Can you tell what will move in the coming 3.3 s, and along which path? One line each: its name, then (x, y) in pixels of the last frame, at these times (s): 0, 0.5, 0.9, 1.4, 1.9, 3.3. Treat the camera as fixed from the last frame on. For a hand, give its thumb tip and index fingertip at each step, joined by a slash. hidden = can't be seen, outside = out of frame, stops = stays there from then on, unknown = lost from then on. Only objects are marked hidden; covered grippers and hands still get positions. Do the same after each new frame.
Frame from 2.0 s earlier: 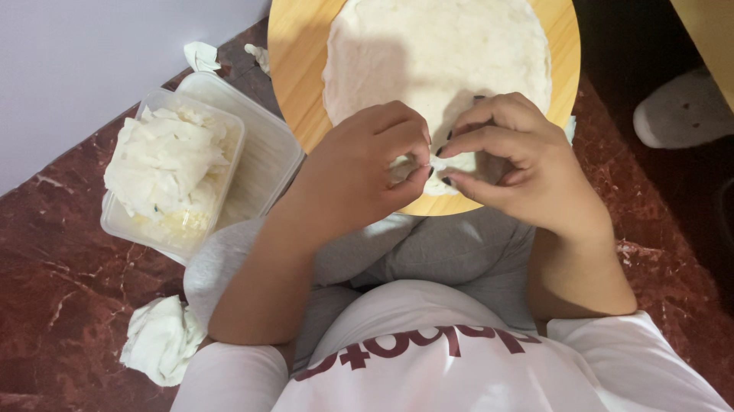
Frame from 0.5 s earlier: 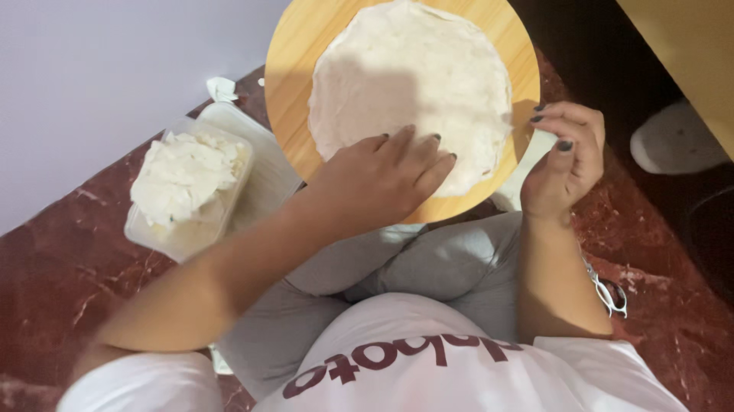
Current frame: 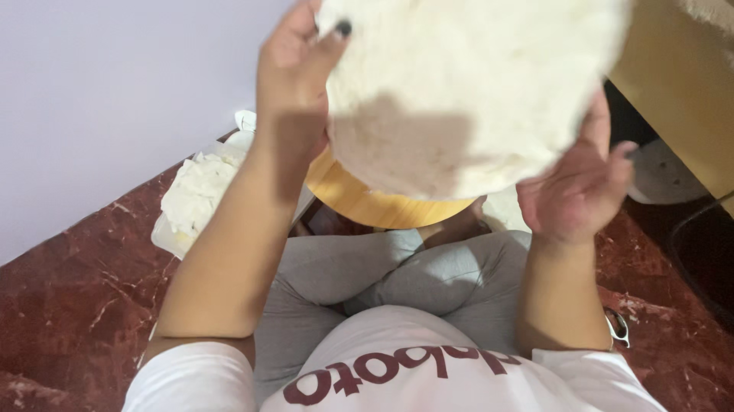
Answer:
stack of round white wrappers: (470, 69) (416, 136) (410, 138) (411, 138) (412, 137) (417, 124)
left hand: (343, 29)/(359, 3) (344, 129)/(332, 79) (413, 234)/(423, 200) (407, 229)/(413, 212) (408, 213)/(405, 208) (388, 207)/(393, 202)
right hand: (582, 143)/(573, 82) (479, 164)/(500, 107) (469, 190)/(472, 162) (448, 230)/(446, 217) (442, 225)/(445, 209) (428, 150)/(428, 150)

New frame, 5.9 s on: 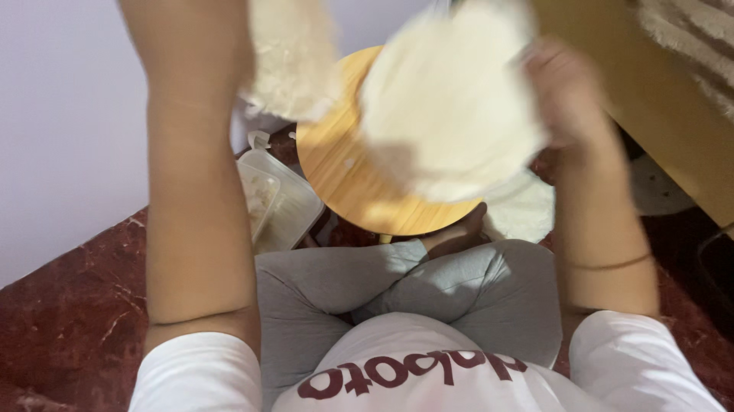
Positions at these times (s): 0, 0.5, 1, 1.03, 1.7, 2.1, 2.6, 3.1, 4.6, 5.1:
stack of round white wrappers: hidden (417, 143) (402, 147) (402, 147) (413, 150) (409, 149) stops
right hand: (538, 60)/(527, 60) (493, 141)/(495, 98) (456, 172)/(454, 136) (440, 181)/(434, 149) (427, 208)/(421, 191) (420, 199)/(418, 187) (421, 192)/(419, 179) (425, 202)/(415, 174) (408, 206)/(389, 201) (401, 204)/(393, 198)

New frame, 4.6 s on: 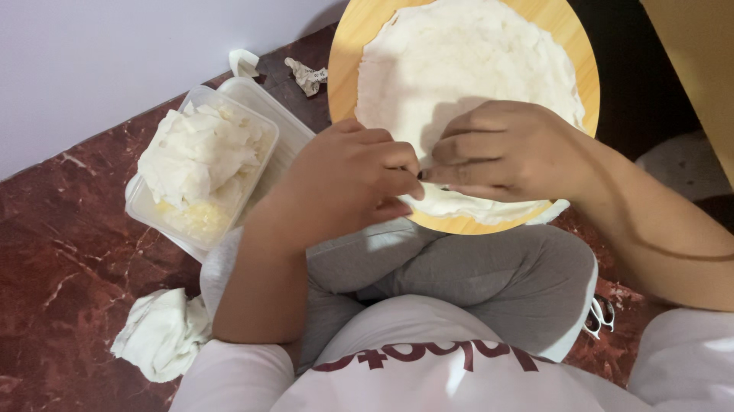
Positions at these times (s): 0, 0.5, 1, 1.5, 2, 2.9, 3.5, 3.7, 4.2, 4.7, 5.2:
stack of round white wrappers: (468, 103) (469, 109) (474, 106) (447, 105) (462, 105) (472, 106) stops
left hand: (406, 211)/(407, 197) (407, 207)/(399, 204) (448, 184)/(452, 144) (451, 146)/(450, 141) (426, 158)/(426, 142) (378, 118)/(359, 113) (396, 173)/(369, 118) (397, 165)/(363, 97) (406, 144)/(410, 105) (363, 127)/(365, 81) (350, 115)/(331, 57)
right hand: (454, 182)/(434, 174) (442, 178)/(435, 169) (579, 107)/(569, 99) (523, 133)/(522, 122) (483, 198)/(481, 166) (442, 147)/(451, 138) (446, 144)/(453, 134) (449, 137)/(454, 127) (442, 151)/(441, 119) (407, 139)/(383, 102) (397, 125)/(386, 114)

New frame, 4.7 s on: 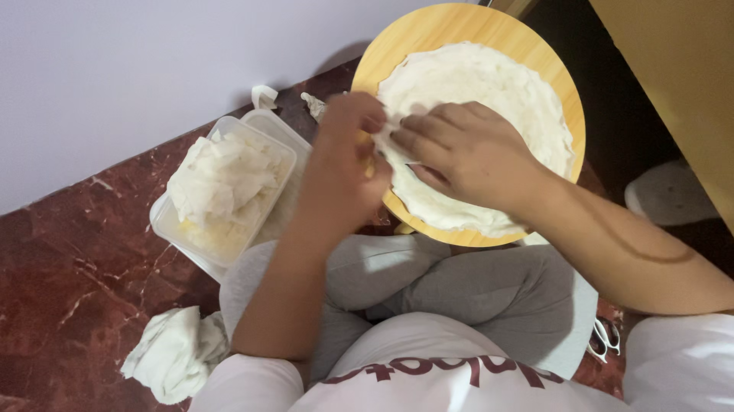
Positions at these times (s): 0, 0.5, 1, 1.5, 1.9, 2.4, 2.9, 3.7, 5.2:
stack of round white wrappers: (474, 137) (474, 137) (474, 137) (465, 138) (450, 140) (448, 135) (442, 148) (433, 147) (501, 127)
thin translucent wrapper sheet: (473, 140) (471, 138) (470, 138) (516, 79) (497, 94) (484, 96) (477, 112) (478, 111) (573, 121)
left hand: (377, 155)/(382, 116) (365, 145)/(351, 96) (398, 158)/(377, 99) (397, 158)/(398, 113) (402, 65)/(397, 31) (409, 40)/(399, 24) (408, 61)/(408, 67) (391, 80)/(371, 67) outside/(536, 32)
right hand: (416, 165)/(395, 134) (407, 153)/(397, 144) (418, 115)/(416, 106) (562, 52)/(548, 33) (512, 23)/outside (476, 30)/(479, 35) (453, 69)/(453, 64) (492, 88)/(499, 71) (595, 31)/(601, 18)

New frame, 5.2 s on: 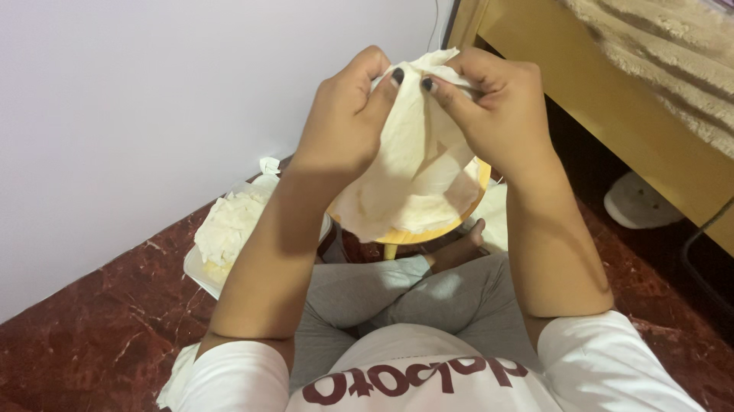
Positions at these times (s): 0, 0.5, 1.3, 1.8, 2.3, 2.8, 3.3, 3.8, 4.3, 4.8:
stack of round white wrappers: (396, 154) (400, 130) (426, 130) (397, 128) (362, 136) (317, 136) (224, 139) (256, 155) (288, 159) (389, 158)
thin translucent wrapper sheet: (447, 143) (468, 118) (460, 131) (451, 112) (514, 93) (570, 127) (626, 187) (514, 206) (506, 229) (496, 225)
left hand: (396, 74)/(389, 95) (346, 63)/(347, 91) (413, 112)/(404, 52) (335, 84)/(363, 76) (272, 111)/(299, 89) (221, 128)/(259, 96) (166, 146)/(204, 109) (177, 163)/(214, 133) (197, 157)/(231, 134) (314, 149)/(350, 131)
right hand: (436, 87)/(439, 79) (504, 56)/(501, 71) (445, 53)/(450, 53) (480, 48)/(477, 53) (578, 72)/(563, 69) (653, 88)/(633, 116) (659, 136)/(653, 137) (544, 168)/(539, 171) (532, 222)/(533, 213) (516, 181)/(526, 158)

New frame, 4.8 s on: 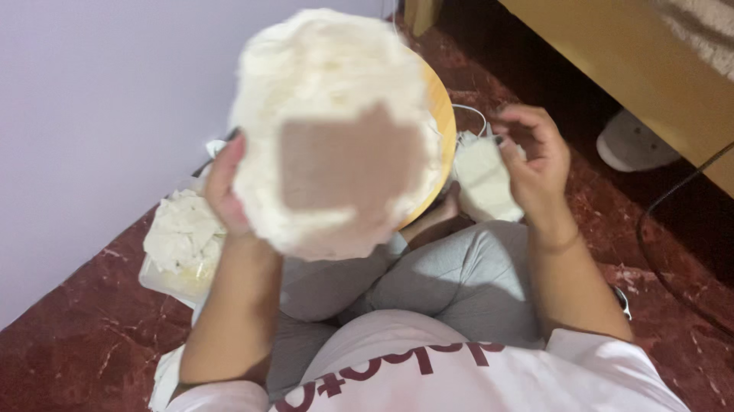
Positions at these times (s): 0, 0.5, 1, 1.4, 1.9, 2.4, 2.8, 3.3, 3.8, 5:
stack of round white wrappers: (333, 135) (347, 127) (305, 119) (307, 116) (11, 231) (4, 256) (253, 134) (376, 131) (369, 137) (370, 136)
small torn wrapper scrap: hidden (463, 75) (405, 84) (417, 119) (254, 230) hidden hidden hidden hidden hidden
left hand: (232, 138)/(278, 107) (247, 138)/(288, 103) (232, 130)/(265, 105) (212, 126)/(250, 94) outside outside (128, 181)/(164, 135) (313, 162)/(284, 106) (385, 220)/(388, 191) (375, 187)/(373, 183)
right hand: (493, 138)/(504, 109) (453, 96)/(459, 59) (413, 106)/(406, 63) (405, 89)/(400, 83) (266, 216)/(252, 214) (229, 222)/(209, 211) (356, 152)/(351, 108) (434, 122)/(447, 68) (437, 124)/(441, 94) (411, 190)/(408, 176)

